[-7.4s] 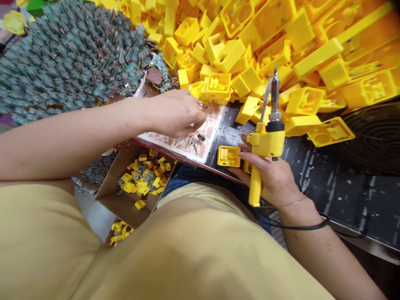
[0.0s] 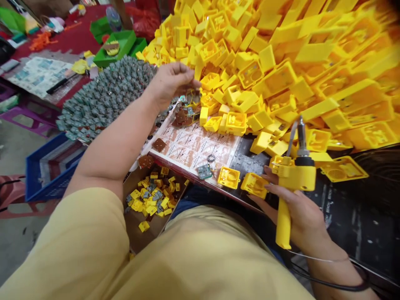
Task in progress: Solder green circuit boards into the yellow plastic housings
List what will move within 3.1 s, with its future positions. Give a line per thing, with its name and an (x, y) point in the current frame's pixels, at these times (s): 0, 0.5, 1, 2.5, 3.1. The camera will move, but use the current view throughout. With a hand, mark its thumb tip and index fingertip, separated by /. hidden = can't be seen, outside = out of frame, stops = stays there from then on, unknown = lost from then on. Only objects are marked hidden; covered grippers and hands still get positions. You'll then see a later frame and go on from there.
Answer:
yellow soldering gun: (296, 178) (352, 153) (344, 115) hidden hidden
green circuit board with wires: (190, 107) (240, 135) (265, 148) outside (310, 223)
left hand: (194, 78)/(191, 80) (247, 103)/(245, 108) (259, 138)/(261, 138) (333, 202)/(356, 202) (366, 226)/(335, 212)
right hand: (253, 195)/(260, 185) (257, 180)/(288, 168) (265, 154)/(288, 137) (392, 214)/outside unknown

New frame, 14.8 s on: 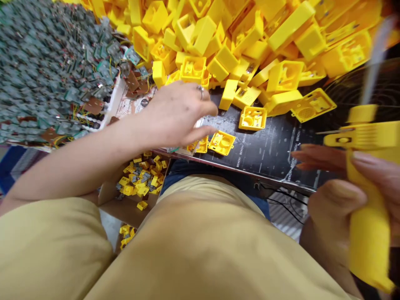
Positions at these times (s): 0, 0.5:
left hand: (218, 135)/(216, 121) (154, 170)/(149, 168)

